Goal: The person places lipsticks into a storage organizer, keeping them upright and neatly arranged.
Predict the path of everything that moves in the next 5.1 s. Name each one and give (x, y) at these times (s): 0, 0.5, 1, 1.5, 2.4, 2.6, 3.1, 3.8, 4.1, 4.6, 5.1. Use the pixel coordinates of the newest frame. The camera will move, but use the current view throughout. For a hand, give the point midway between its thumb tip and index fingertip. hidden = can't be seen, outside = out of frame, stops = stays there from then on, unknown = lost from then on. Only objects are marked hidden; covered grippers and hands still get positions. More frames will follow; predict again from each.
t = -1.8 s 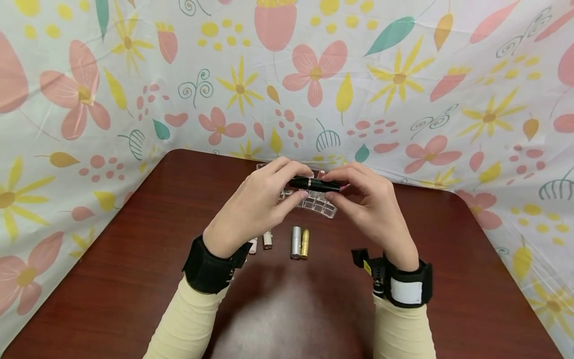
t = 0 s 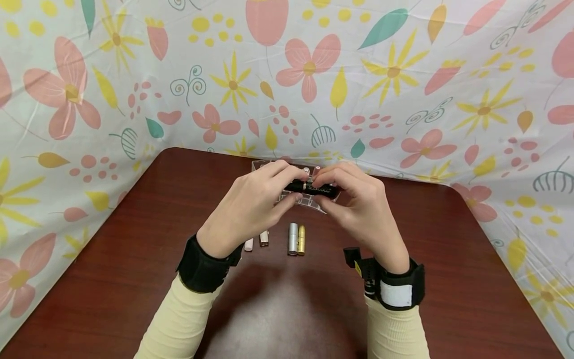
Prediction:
black lipstick with gold band: (310, 188) (316, 184) (305, 183) (304, 185) (302, 185) (300, 186) (296, 189) (295, 185) (292, 184) (271, 181) (265, 186)
left hand: (313, 188) (325, 191) (324, 186) (319, 184) (320, 183) (321, 183) (315, 181) (317, 184) (303, 166) (282, 169) (275, 178)
right hand: (324, 192) (334, 175) (316, 170) (317, 174) (311, 179) (313, 177) (306, 182) (307, 176) (305, 177) (296, 189) (295, 194)

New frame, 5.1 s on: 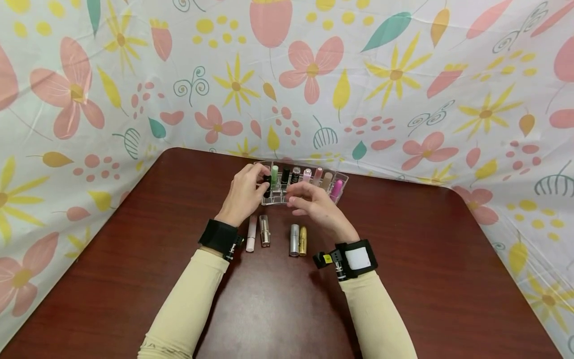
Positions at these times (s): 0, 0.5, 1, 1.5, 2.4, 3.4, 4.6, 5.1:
pale pink lipstick: (252, 234) (252, 234) (252, 234) (252, 234) hidden hidden (293, 191) (298, 191)
left hand: (277, 179) (277, 183) (275, 183) (290, 184) (266, 235) (256, 233) (306, 193) (306, 194)
right hand: (297, 195) (295, 197) (296, 196) (300, 201) (270, 212) (260, 221) (329, 195) (332, 195)

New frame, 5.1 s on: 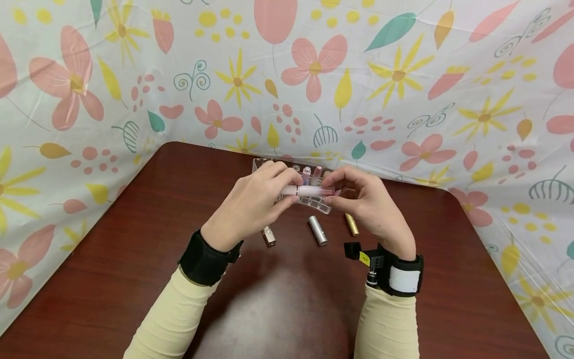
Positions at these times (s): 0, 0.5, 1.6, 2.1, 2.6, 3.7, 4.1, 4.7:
pale pink lipstick: (306, 190) (308, 190) (309, 186) (303, 187) (292, 198) (309, 187) stops
left hand: (308, 193) (309, 191) (306, 187) (314, 189) (302, 195) (297, 212) (296, 215) (296, 218)
right hand: (333, 194) (333, 193) (330, 190) (322, 173) (300, 187) (320, 177) (319, 181) (318, 187)

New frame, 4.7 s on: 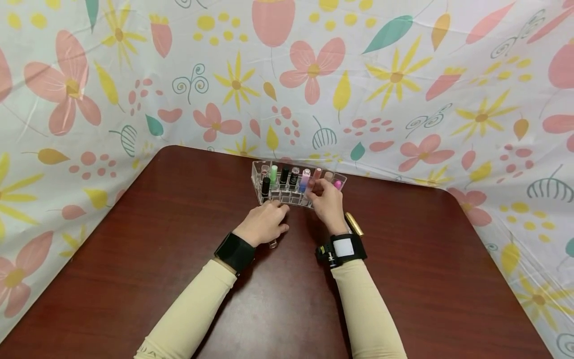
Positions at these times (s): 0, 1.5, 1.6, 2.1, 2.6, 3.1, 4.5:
silver lipstick: hidden (350, 218) (352, 217) (353, 215) (359, 208) (367, 203) (330, 198)
left hand: (296, 220) (361, 230) (362, 229) (355, 230) (349, 218) (351, 198) (329, 194)
right hand: (318, 188) (355, 211) (350, 214) (351, 217) (352, 209) (341, 202) (328, 180)

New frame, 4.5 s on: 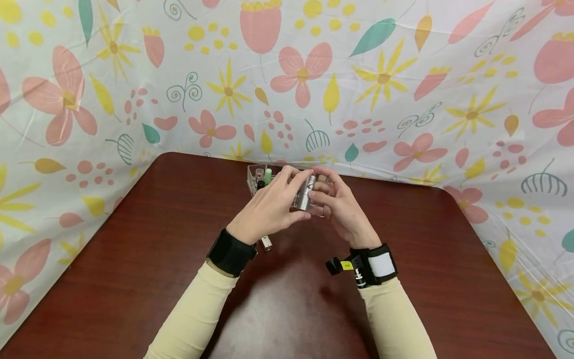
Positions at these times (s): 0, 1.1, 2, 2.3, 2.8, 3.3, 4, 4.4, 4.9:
silver lipstick: (307, 193) (291, 205) (306, 201) (333, 190) (328, 198) (324, 199) stops
left hand: (320, 194) (299, 197) (306, 204) (294, 210) (294, 214) unknown
right hand: (319, 181) (304, 204) (316, 194) (342, 186) (338, 194) (335, 197) (356, 202) (363, 212) (356, 221)

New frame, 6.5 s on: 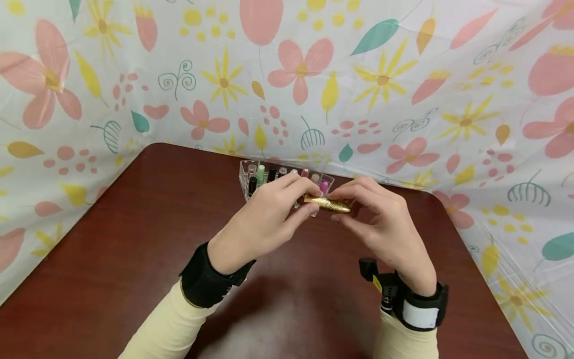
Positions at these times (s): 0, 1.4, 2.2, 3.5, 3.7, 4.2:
gold bullet-shaped lipstick: (326, 204) (311, 198) (286, 207) (272, 186) (273, 187) (274, 191)
left hand: (328, 204) (316, 203) (291, 217) (268, 213) stops
right hand: (338, 211) (326, 201) (295, 202) (283, 179) (283, 181) (285, 185)

